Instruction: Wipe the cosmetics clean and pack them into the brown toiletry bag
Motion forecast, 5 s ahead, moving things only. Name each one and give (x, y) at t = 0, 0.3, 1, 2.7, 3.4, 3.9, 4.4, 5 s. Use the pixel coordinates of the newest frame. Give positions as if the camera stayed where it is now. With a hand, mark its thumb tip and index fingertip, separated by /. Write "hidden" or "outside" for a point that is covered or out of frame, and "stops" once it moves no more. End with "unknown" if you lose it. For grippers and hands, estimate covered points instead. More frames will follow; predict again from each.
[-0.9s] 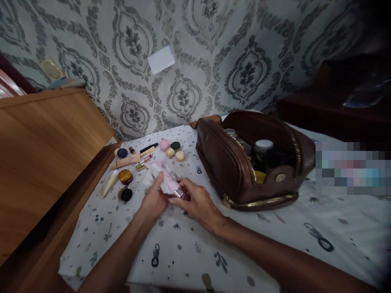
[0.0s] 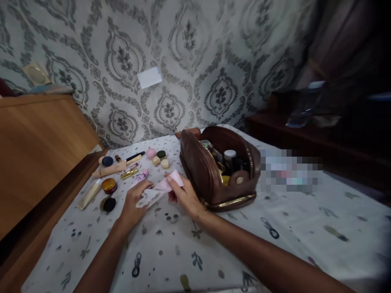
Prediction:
pale pink tube with silver cap: (168, 183) (158, 186) (316, 110) (203, 138) (201, 138) stops
white wipe: (150, 197) (159, 186) (183, 158) hidden (172, 205) (142, 216) (140, 177) (158, 186)
white and purple tube with pink cap: (140, 177) (140, 177) (140, 177) (140, 177) (140, 177) (140, 177) (150, 180) (164, 183)
right hand: (166, 177)/(164, 183) (162, 183)/(157, 182) (334, 111)/(298, 103) (202, 138)/(207, 145) (238, 138)/(226, 149) (177, 241)/(175, 243) (156, 195)/(151, 196) (159, 183)/(159, 181)

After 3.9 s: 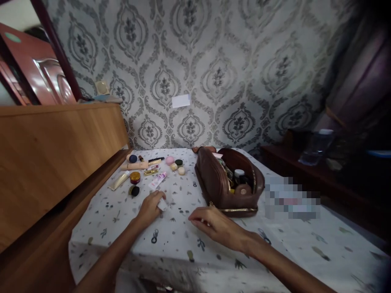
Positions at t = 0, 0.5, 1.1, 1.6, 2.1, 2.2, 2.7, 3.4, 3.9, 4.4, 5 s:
white wipe: (162, 204) (162, 175) (177, 186) (182, 187) (169, 179) (171, 179) (165, 174) (170, 184) (164, 182) (162, 180) (162, 171)
white and purple tube with pink cap: (158, 181) (168, 183) (182, 185) (187, 188) (177, 187) (176, 186) (172, 186) (175, 181) (172, 184) stops
left hand: (159, 205)/(166, 201) (164, 175)/(160, 173) (177, 188)/(178, 182) (179, 186)/(184, 179) (172, 174)/(168, 183) (173, 174)/(170, 181) (166, 169)/(164, 175) (179, 177)/(176, 184) (164, 167)/(166, 177) (164, 168)/(165, 173) (167, 174)/(168, 172)
right hand: (193, 220)/(190, 224) (175, 191)/(171, 192) (180, 182)/(178, 182) (176, 189)/(179, 184) (179, 183)/(182, 182) (180, 182)/(183, 182) (178, 185)/(181, 185) (177, 186)/(182, 184) (175, 191)/(177, 185) (175, 188)/(174, 185) (174, 192)/(175, 186)

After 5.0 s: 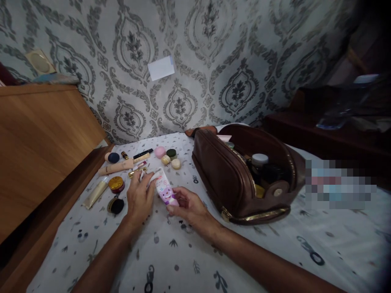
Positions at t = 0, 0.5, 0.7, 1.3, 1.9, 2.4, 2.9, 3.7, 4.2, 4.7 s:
white wipe: (145, 175) (178, 190) (148, 176) (177, 192) (159, 178) (154, 184) (174, 195) (165, 182) (166, 185) (171, 199)
white and purple tube with pink cap: (165, 189) (171, 179) (168, 187) (175, 180) (167, 194) (168, 195) (175, 180) (180, 177) (182, 177) (177, 189)
left hand: (154, 179)/(156, 174) (170, 194)/(177, 185) (155, 180)/(160, 172) (172, 193)/(180, 188) (158, 182)/(161, 176) (158, 181)/(161, 178) (171, 193)/(175, 192) (176, 192)/(174, 183) (177, 196)/(176, 190) (184, 195)/(178, 194)
right hand: (166, 208)/(168, 195) (172, 201)/(175, 187) (168, 202)/(169, 192) (176, 199)/(176, 180) (169, 207)/(163, 190) (170, 211)/(163, 193) (175, 202)/(172, 181) (177, 191)/(174, 178) (175, 191)/(175, 183) (179, 194)/(171, 183)

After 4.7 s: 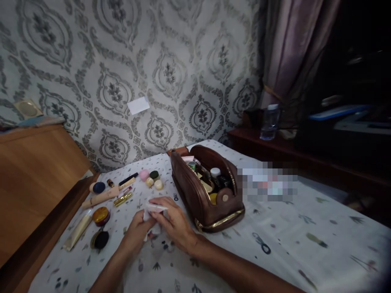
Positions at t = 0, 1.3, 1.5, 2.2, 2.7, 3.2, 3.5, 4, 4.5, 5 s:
white wipe: (150, 220) (217, 218) (233, 217) (247, 240) (250, 242) (244, 232) (232, 235) (230, 266) (178, 233) (147, 215)
white and purple tube with pink cap: (155, 209) (272, 168) (266, 161) (232, 176) (228, 191) (225, 191) stops
right hand: (152, 214)/(147, 205) (305, 165)/(284, 155) (289, 156)/(275, 143) (237, 175)/(236, 173) (228, 189)/(229, 197) (233, 195)/(219, 189) (238, 189)/(224, 181) (208, 182)/(204, 181) (210, 181)/(202, 174) (168, 231)/(155, 234)

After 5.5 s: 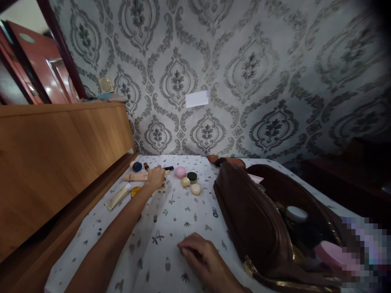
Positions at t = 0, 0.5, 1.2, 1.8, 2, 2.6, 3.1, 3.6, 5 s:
white wipe: hidden hidden hidden hidden (166, 174) (160, 211) (169, 216) (178, 222) (158, 206)
slim beige tube with metallic cap: (163, 175) (163, 175) (163, 175) (163, 174) (169, 173) (187, 233) (184, 242) (188, 237) (185, 220)
right hand: (183, 247)/(177, 251) (185, 249)/(179, 253) (186, 249)/(179, 253) (186, 247)/(180, 251) (190, 238)/(183, 231) (190, 237)/(183, 231) (187, 247)/(180, 236) (184, 249)/(186, 243) (208, 233)/(207, 231)

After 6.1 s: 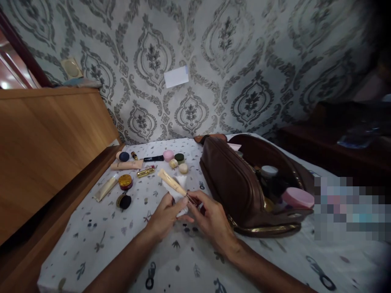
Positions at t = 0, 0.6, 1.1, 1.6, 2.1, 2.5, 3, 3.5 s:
white wipe: (177, 194) (152, 180) (154, 186) (156, 191) (156, 189) (162, 194) (172, 200) (166, 201)
slim beige tube with metallic cap: (175, 186) (166, 195) (166, 200) (169, 198) (172, 200) (184, 203) (188, 206) (180, 240)
left hand: (189, 196)/(185, 197) (156, 172)/(158, 177) (161, 178)/(166, 193) (163, 179)/(166, 187) (161, 180)/(162, 184) (173, 188)/(171, 195) (184, 200)/(183, 201) (178, 197)/(173, 212)
right hand: (189, 201)/(184, 199) (178, 212)/(178, 216) (177, 210)/(177, 219) (178, 215)/(181, 214) (183, 212)/(181, 212) (184, 209)/(184, 201) (185, 206)/(190, 215) (174, 226)/(180, 229)

